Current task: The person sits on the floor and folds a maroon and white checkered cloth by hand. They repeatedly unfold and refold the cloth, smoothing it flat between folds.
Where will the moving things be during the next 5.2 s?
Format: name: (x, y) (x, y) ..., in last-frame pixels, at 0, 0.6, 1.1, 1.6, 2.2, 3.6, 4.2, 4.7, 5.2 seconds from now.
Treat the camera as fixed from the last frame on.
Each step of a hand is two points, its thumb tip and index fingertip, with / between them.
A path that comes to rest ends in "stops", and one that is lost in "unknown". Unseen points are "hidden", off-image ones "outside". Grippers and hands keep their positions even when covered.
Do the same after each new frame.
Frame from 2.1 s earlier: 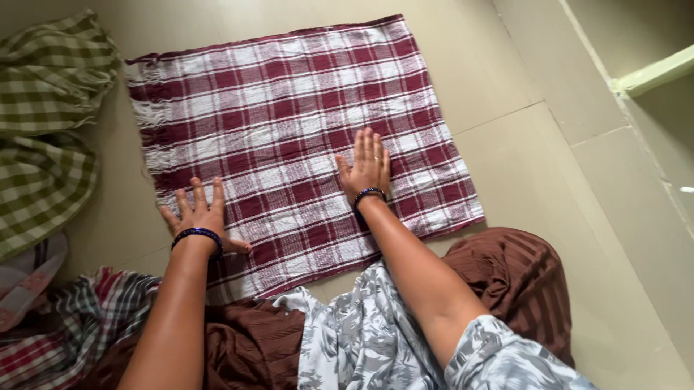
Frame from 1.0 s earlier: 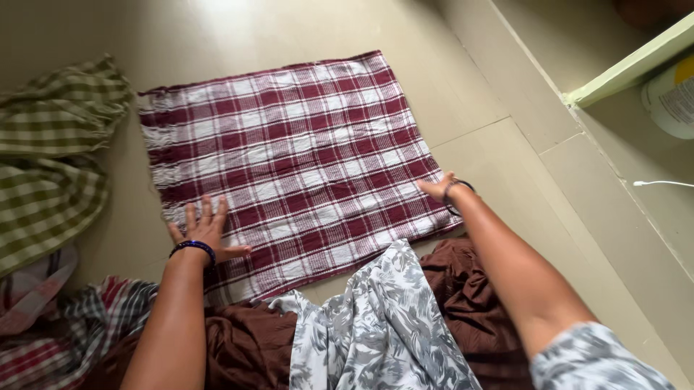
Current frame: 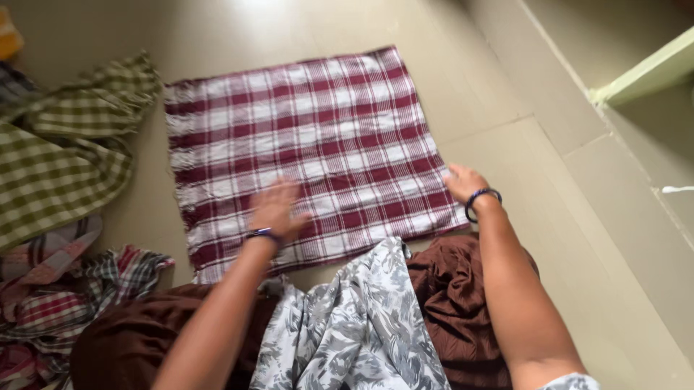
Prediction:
left hand: (314, 217)/(296, 183) (449, 223)/(450, 202) (456, 213)/(470, 185) (452, 224)/(466, 196) (308, 225)/(279, 186) (291, 267)/(246, 208) (272, 171)/(251, 154) (241, 162)/(226, 139) (243, 158)/(224, 134)
right hand: (443, 178)/(449, 165) (425, 178)/(422, 152) (411, 114)/(423, 118) unknown

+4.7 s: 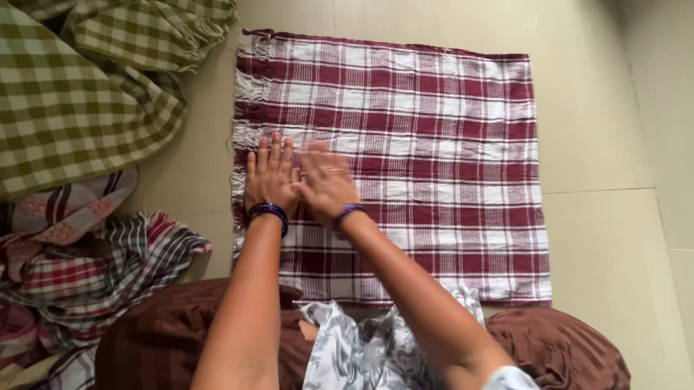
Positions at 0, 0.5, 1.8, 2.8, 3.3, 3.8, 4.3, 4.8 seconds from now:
left hand: (297, 168)/(286, 136) (301, 168)/(286, 133) (305, 164)/(287, 128) (361, 300)/(331, 275) (353, 270)/(317, 258) (334, 261)/(298, 254) (346, 292)/(320, 278) (311, 242)/(295, 233)
right hand: (302, 182)/(310, 145) (386, 157)/(406, 126) (375, 128)/(392, 96) (478, 253)/(478, 230) (482, 263)/(483, 240) (468, 274)/(466, 249) (464, 272)/(464, 248) (465, 279)/(461, 267)

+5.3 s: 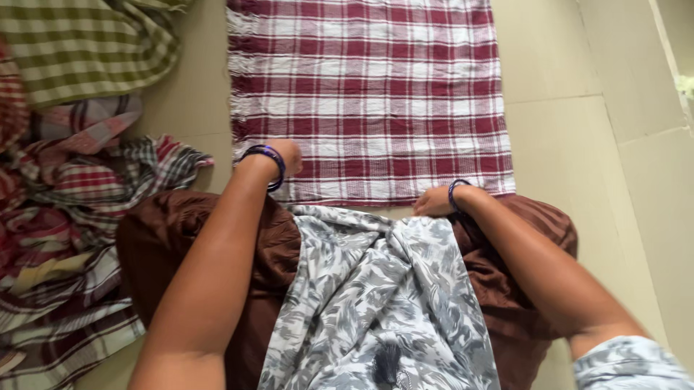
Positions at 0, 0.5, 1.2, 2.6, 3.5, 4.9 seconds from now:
maroon and white checkered cloth: (365, 87) (365, 87) (345, 99) (338, 94) (327, 93) outside
left hand: (297, 168)/(290, 164) (262, 164)/(235, 148) (379, 145)/(378, 152) (221, 66)/(228, 54) (195, 83)/(202, 76) outside
right hand: (414, 210)/(421, 210) (490, 173)/(512, 181) (369, 178)/(372, 158) (464, 131)/(483, 121) (398, 127)/(408, 112) outside

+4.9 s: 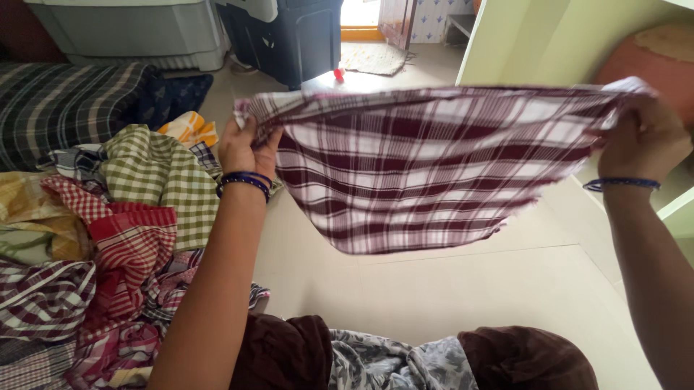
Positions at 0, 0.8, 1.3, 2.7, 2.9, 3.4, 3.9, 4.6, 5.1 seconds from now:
maroon and white checkered cloth: (418, 160) (442, 120) (410, 222) (407, 235) (409, 240) (408, 255) (398, 242) stops
left hand: (251, 118)/(252, 104) (282, 78)/(286, 72) (301, 277)/(302, 264) (311, 331)/(323, 310) (304, 334)/(313, 318) (313, 312)/(313, 302) (332, 293)/(323, 270) (332, 302)/(320, 274) (333, 302)/(320, 275)
right hand: (625, 112)/(613, 111) (593, 130)/(639, 96) (503, 299)/(517, 282) (480, 290)/(492, 287) (488, 305)/(497, 307) (493, 309)/(503, 301) (341, 294)/(345, 272) (350, 286)/(371, 270) (435, 282)/(462, 276)

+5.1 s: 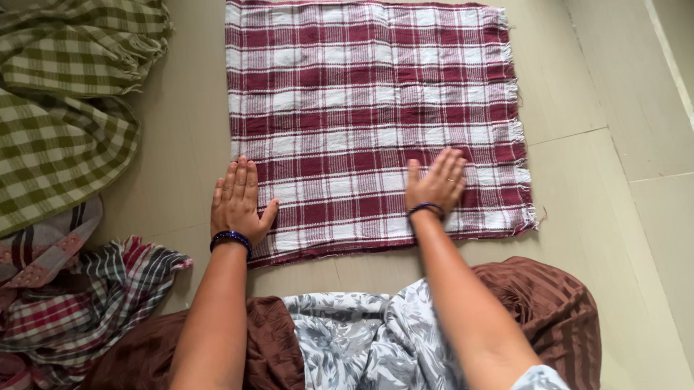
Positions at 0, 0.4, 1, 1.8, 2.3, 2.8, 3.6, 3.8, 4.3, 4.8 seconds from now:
left hand: (274, 200)/(249, 161) (275, 201)/(249, 161) (273, 208)/(247, 165) (271, 212)/(245, 171) (296, 183)/(270, 141) (278, 137)/(254, 94) (272, 138)/(246, 94) (272, 138)/(247, 94) stops
right hand: (414, 160)/(451, 149) (472, 147)/(515, 146) (287, 166)/(292, 128) (467, 130)/(497, 109) (470, 135)/(499, 113) (460, 129)/(498, 108) (335, 109)/(351, 76) (396, 103)/(417, 75) (468, 91)/(502, 71) (267, 111)/(275, 72)

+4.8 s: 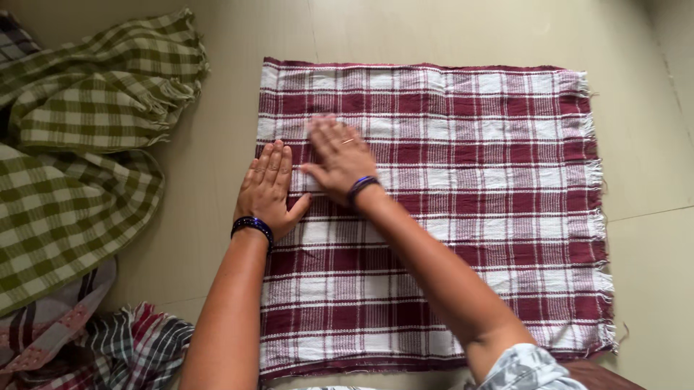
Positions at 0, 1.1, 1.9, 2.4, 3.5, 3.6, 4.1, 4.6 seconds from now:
right hand: (300, 167)/(311, 122) (499, 95)/(519, 74) (268, 134)/(265, 95) (264, 121)/(269, 80) (385, 119)/(398, 81) (424, 108)/(443, 74) (547, 108)/(580, 89) (335, 186)/(343, 144)

